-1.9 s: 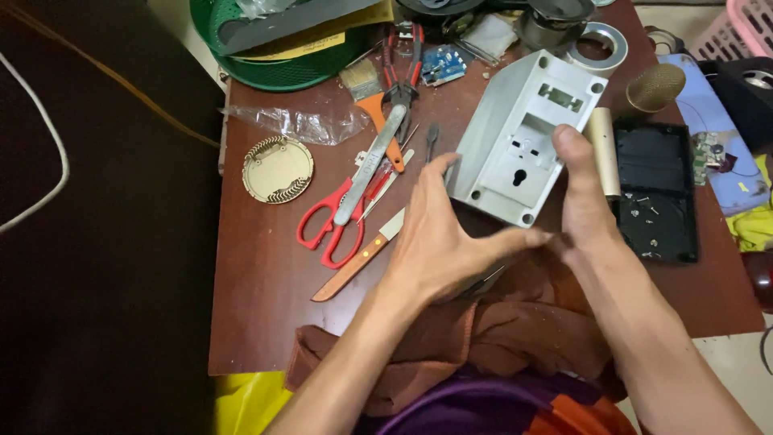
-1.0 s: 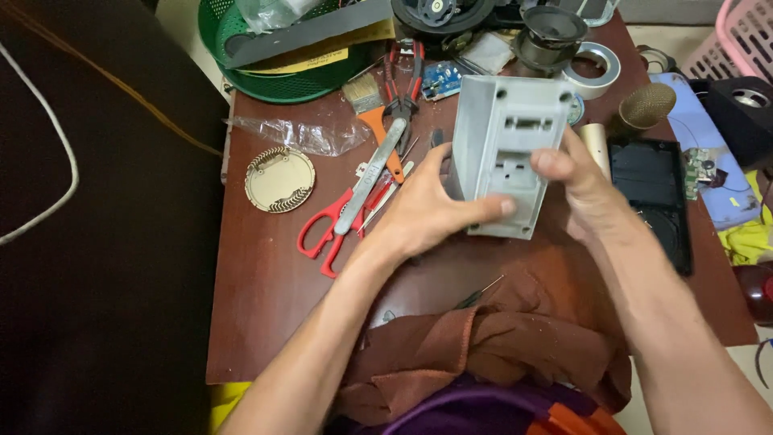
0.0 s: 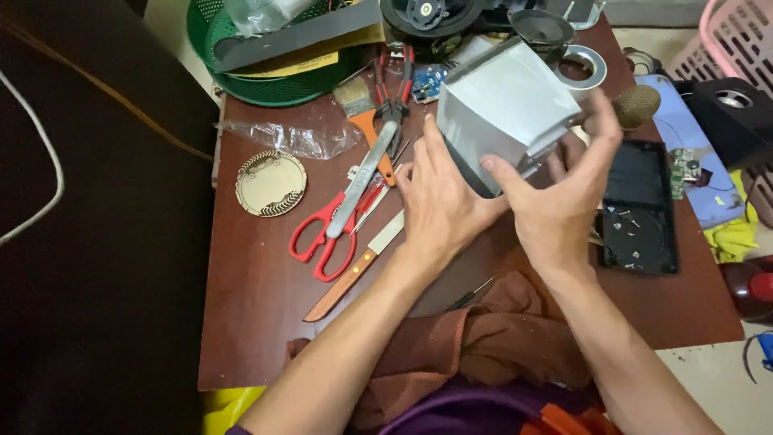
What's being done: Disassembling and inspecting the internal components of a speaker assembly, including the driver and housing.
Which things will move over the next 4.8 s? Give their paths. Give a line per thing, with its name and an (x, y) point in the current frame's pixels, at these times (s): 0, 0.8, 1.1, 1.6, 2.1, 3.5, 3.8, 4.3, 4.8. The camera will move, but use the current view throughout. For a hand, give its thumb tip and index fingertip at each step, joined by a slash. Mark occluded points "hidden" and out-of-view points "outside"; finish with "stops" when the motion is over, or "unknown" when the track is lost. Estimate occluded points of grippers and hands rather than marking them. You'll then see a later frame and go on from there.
silver speaker housing: (505, 115) (511, 181) stops
left hand: (513, 187)/(425, 117) (541, 190)/(461, 204) (535, 189)/(465, 204) (436, 224)/(422, 206) (409, 220)/(400, 210) (413, 220)/(405, 219) stops
right hand: (485, 164)/(589, 95) (550, 141)/(543, 126) (536, 145)/(536, 127) (589, 162)/(589, 158) (641, 229)/(638, 227) (650, 231)/(641, 223) (639, 224)/(632, 221) (638, 226)/(641, 226) (607, 192)/(612, 200)

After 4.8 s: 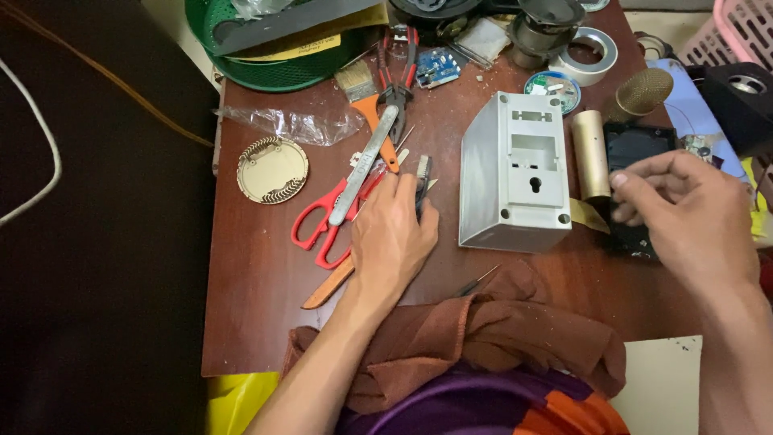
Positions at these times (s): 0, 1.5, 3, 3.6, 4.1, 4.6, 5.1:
silver speaker housing: (516, 169) (505, 149) stops
left hand: (421, 204)/(410, 206) (506, 227)/(458, 160) (507, 227)/(455, 161) (507, 226)/(456, 161) (507, 226)/(456, 160) (508, 226)/(457, 161) (513, 223)/(457, 160)
right hand: (618, 177)/(623, 185) (543, 192)/(551, 177) (554, 76)/(547, 68) (549, 76)/(546, 69) (552, 77)/(547, 71) (550, 81)/(547, 72) (502, 137)/(508, 123)

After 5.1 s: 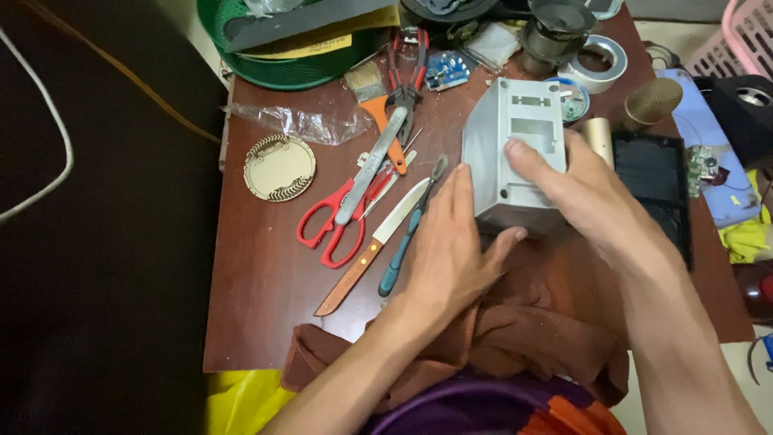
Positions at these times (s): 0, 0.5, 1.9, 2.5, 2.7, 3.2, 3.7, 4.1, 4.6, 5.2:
silver speaker housing: (515, 153) (510, 174) (500, 165) (490, 162) (483, 169) (465, 180) (480, 172) (483, 169) (482, 174) (477, 172)
small red-handled screwdriver: (379, 180) (379, 180) (386, 179) (425, 163) (394, 174) (374, 203) (401, 191) (401, 199) (410, 197) (404, 202)
left hand: (518, 230)/(465, 166) (436, 241)/(404, 236) (388, 178)/(387, 164) (424, 167)/(425, 161) (396, 188)/(394, 162) (366, 210)/(381, 206) (392, 188)/(419, 210) (420, 195)/(401, 191) (411, 209)/(405, 184) (390, 207)/(412, 220)
right hand: (512, 145)/(517, 130) (516, 205)/(535, 118) (538, 208)/(507, 125) (502, 221)/(496, 142) (462, 227)/(477, 173) (428, 232)/(508, 120) (472, 223)/(518, 110) (478, 221)/(517, 112) (478, 226)/(513, 116) (473, 230)/(513, 116)

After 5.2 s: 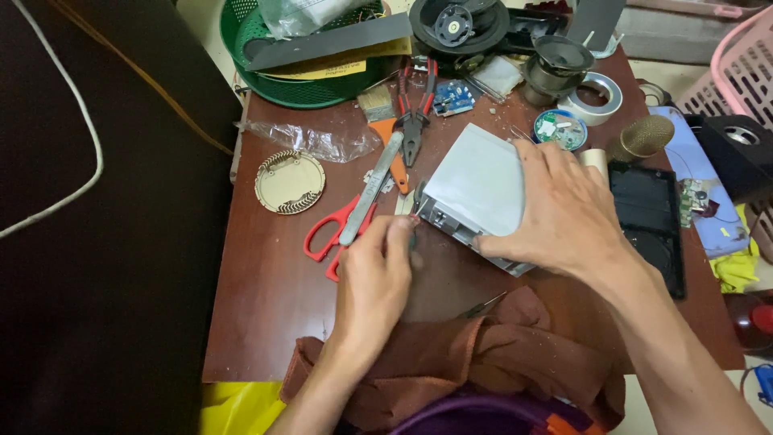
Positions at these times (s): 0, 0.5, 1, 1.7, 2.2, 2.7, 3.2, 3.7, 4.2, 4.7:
silver speaker housing: (483, 193) (483, 195) (483, 194) (480, 194) (491, 188) (477, 186) (467, 183) stops
small red-handled screwdriver: (413, 219) (415, 218) (415, 229) (415, 236) (425, 203) (413, 223) (412, 231) (409, 226) (402, 233) (412, 220)
left hand: (401, 222)/(420, 236) (407, 220)/(416, 247) (407, 227)/(432, 242) (406, 224)/(431, 234) (408, 204)/(418, 209) (420, 224)/(412, 248) (403, 220)/(421, 244) (415, 229)/(406, 216) (417, 230)/(396, 241) (400, 222)/(399, 249)
right hand: (478, 248)/(519, 142) (478, 251)/(514, 143) (479, 253)/(512, 146) (479, 255)/(509, 146) (489, 237)/(515, 139) (466, 244)/(505, 129) (433, 235)/(480, 137) (446, 231)/(479, 134) (438, 233)/(484, 132) (439, 228)/(481, 139)

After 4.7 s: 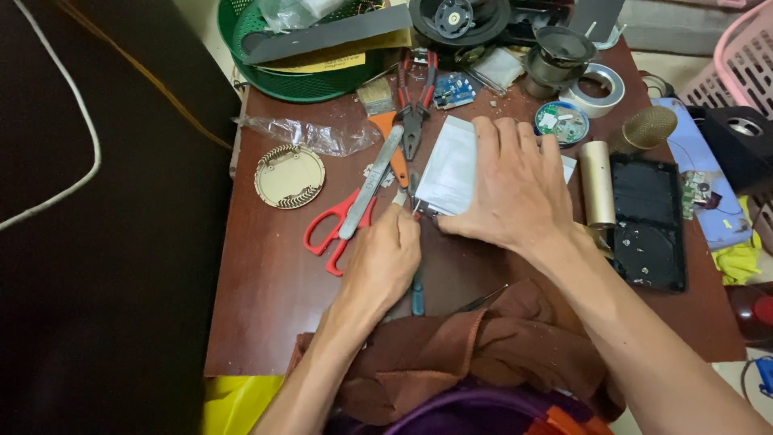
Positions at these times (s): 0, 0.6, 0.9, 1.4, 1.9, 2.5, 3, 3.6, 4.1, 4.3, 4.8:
small red-handled screwdriver: (414, 214) (415, 219) (409, 227) (419, 215) (416, 222) (414, 220) (406, 231) (417, 220) (412, 225) (409, 220) (408, 228)
left hand: (402, 216)/(401, 243) (405, 229)/(419, 248) (419, 231)/(401, 228) (403, 222)/(401, 248) (423, 224)/(403, 235) (426, 226)/(406, 232) (417, 236)/(418, 243) (403, 220)/(411, 246) (423, 227)/(398, 240) (433, 206)/(402, 236) (422, 227)/(396, 237)

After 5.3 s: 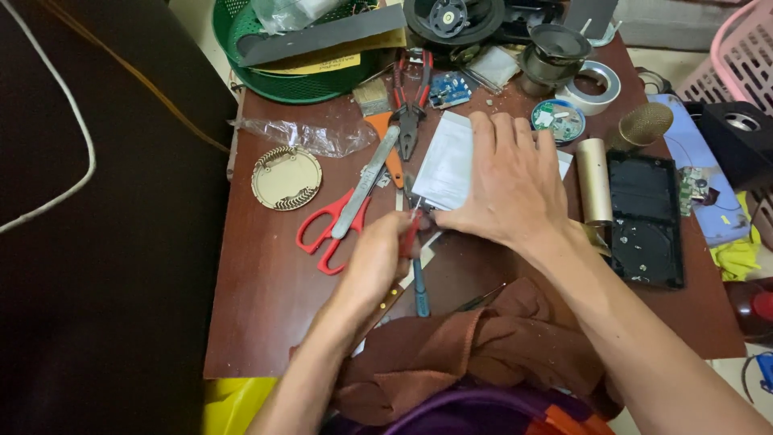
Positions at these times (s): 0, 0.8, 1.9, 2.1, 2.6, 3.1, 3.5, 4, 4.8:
small red-handled screwdriver: (411, 232) (404, 218) (414, 217) (403, 220) (414, 203) (404, 219) (404, 216) (409, 230) (408, 217)
left hand: (401, 218)/(432, 229) (422, 205)/(401, 246) (414, 222)/(428, 237) (409, 225)/(407, 210) (410, 209)/(424, 233) (419, 225)/(399, 213) (427, 216)/(389, 228) (393, 235)/(405, 231) (420, 217)/(410, 216)

